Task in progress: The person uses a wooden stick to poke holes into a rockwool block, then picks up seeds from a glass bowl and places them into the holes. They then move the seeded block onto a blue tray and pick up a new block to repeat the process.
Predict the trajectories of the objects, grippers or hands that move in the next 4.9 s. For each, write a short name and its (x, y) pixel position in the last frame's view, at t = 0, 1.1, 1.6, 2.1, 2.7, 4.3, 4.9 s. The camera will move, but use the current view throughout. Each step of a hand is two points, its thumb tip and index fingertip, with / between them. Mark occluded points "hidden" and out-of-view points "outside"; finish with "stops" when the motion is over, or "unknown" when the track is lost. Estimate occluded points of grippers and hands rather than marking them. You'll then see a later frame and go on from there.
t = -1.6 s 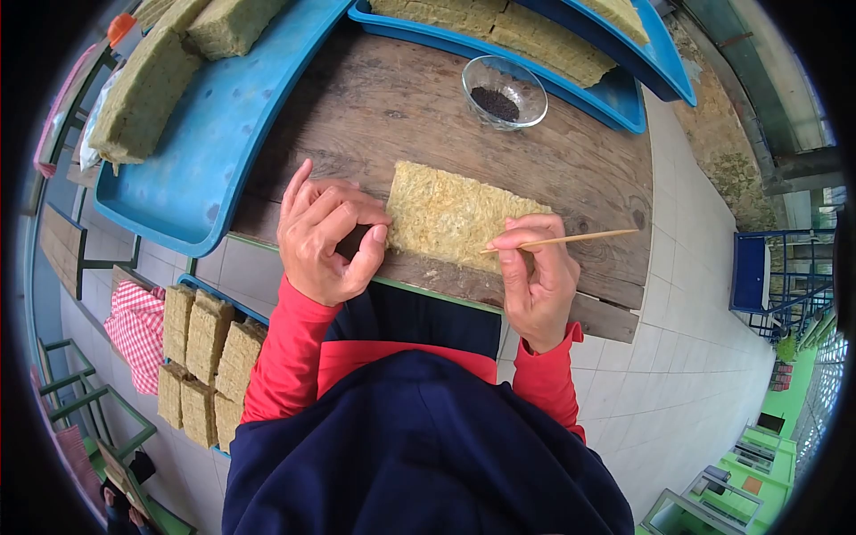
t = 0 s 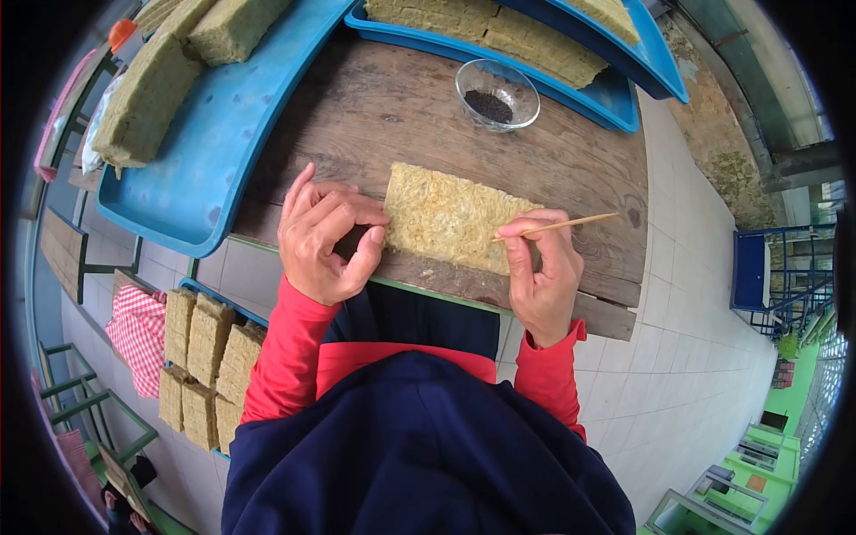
thin wooden stick: (556, 226) (538, 210) (528, 209) (547, 222) (526, 222) (499, 201) (512, 207)
right hand: (506, 232)/(505, 229) (483, 221)/(480, 220) (477, 223)/(475, 220) (476, 233)/(477, 229) (460, 237)/(460, 234) (441, 217)/(438, 211) (435, 221)/(433, 216)

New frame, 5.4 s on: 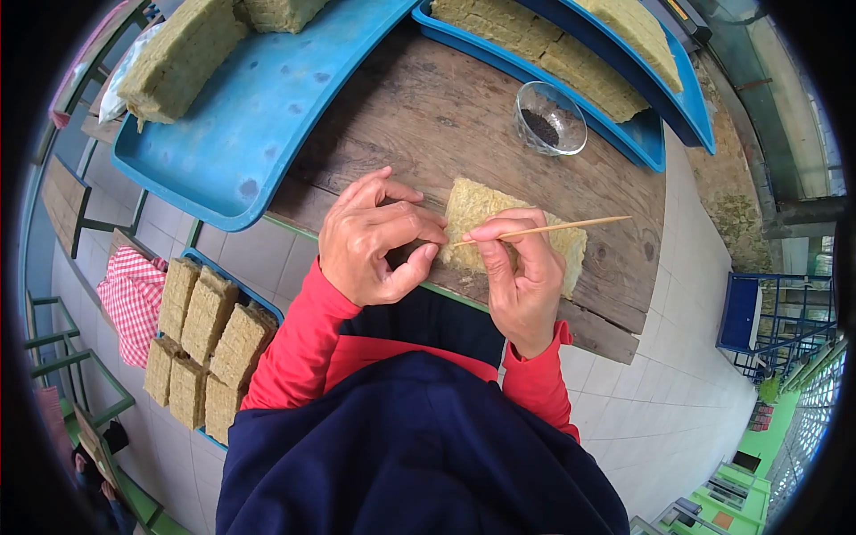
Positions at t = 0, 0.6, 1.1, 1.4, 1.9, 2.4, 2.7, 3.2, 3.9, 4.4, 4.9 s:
thin wooden stick: (542, 230) (535, 228) (661, 247) (637, 256) (674, 248) (605, 113) (590, 73) (603, 218) (607, 210) stops
yellow rockwool block: (512, 238) (512, 238) (512, 238) (520, 235) (521, 221) stops
left hand: (425, 251)/(435, 238) (423, 252)/(433, 238) (438, 257)/(439, 231) (446, 247)/(452, 224) (507, 300)/(525, 270) (531, 397)/(541, 388) (517, 390)/(523, 379) (507, 391)/(508, 381) (505, 404)/(504, 394) (503, 396)/(506, 383) (481, 392)/(487, 377)
right hand: (474, 237)/(475, 231) (473, 236)/(473, 229) (617, 255)/(610, 242) (603, 263)/(595, 253) (641, 257)/(632, 246) (618, 155)/(613, 150) (603, 118)/(600, 120) (610, 253)/(612, 226) (556, 121)/(558, 125) (571, 123)/(576, 127) (523, 183)/(531, 177)

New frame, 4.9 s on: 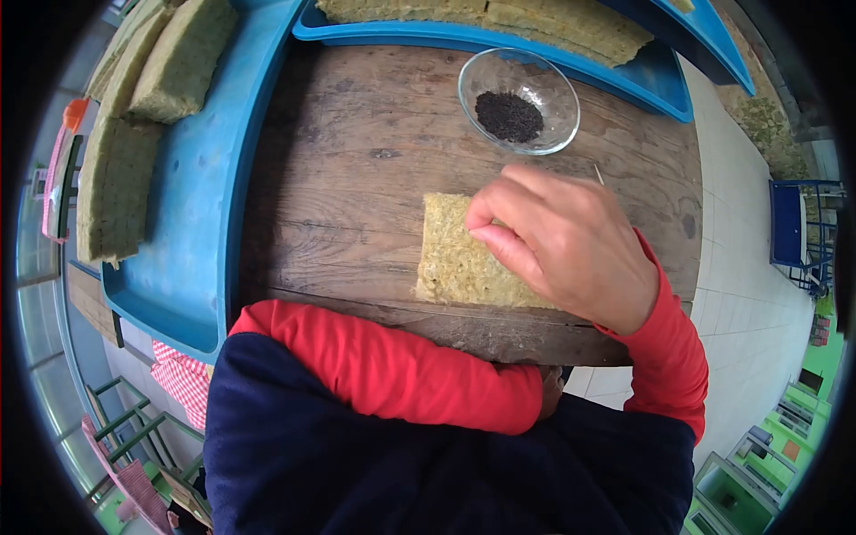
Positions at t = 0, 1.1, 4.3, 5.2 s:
right hand: (492, 224)/(499, 215) (482, 213)/(491, 207) (462, 238)/(468, 227) (450, 231)/(455, 224)

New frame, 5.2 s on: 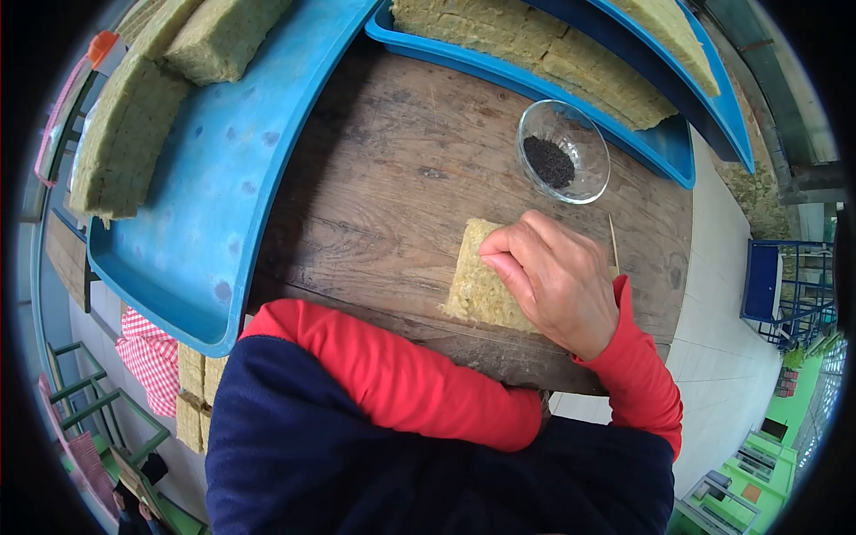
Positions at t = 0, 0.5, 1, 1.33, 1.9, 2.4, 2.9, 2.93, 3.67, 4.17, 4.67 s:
right hand: (489, 258)/(498, 252) (507, 247)/(516, 238) (590, 176)/(592, 170) (571, 157)/(573, 162) (595, 267)/(602, 259) (582, 270)/(586, 265) (598, 292)/(599, 287) (598, 293)/(599, 287) (603, 289)/(610, 283) (605, 283)/(614, 279) (609, 279)/(614, 274)

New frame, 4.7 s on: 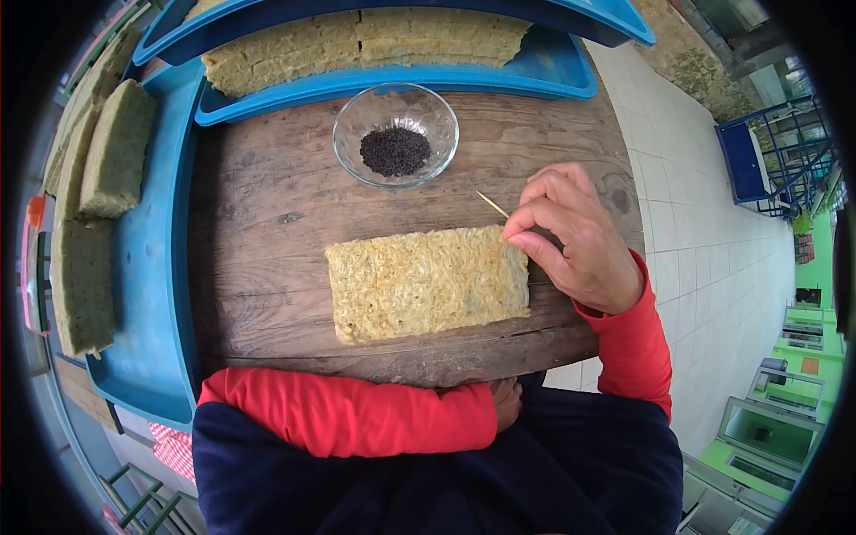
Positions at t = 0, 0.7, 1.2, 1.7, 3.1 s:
left hand: (502, 405)/(498, 397) (502, 406)/(497, 397) (501, 406)/(496, 397) (502, 405)/(498, 393) (552, 400)/(580, 371)
right hand: (513, 240)/(516, 234) (502, 259)/(507, 245) (508, 247)/(503, 237) (505, 252)/(473, 248) (551, 244)/(568, 234)

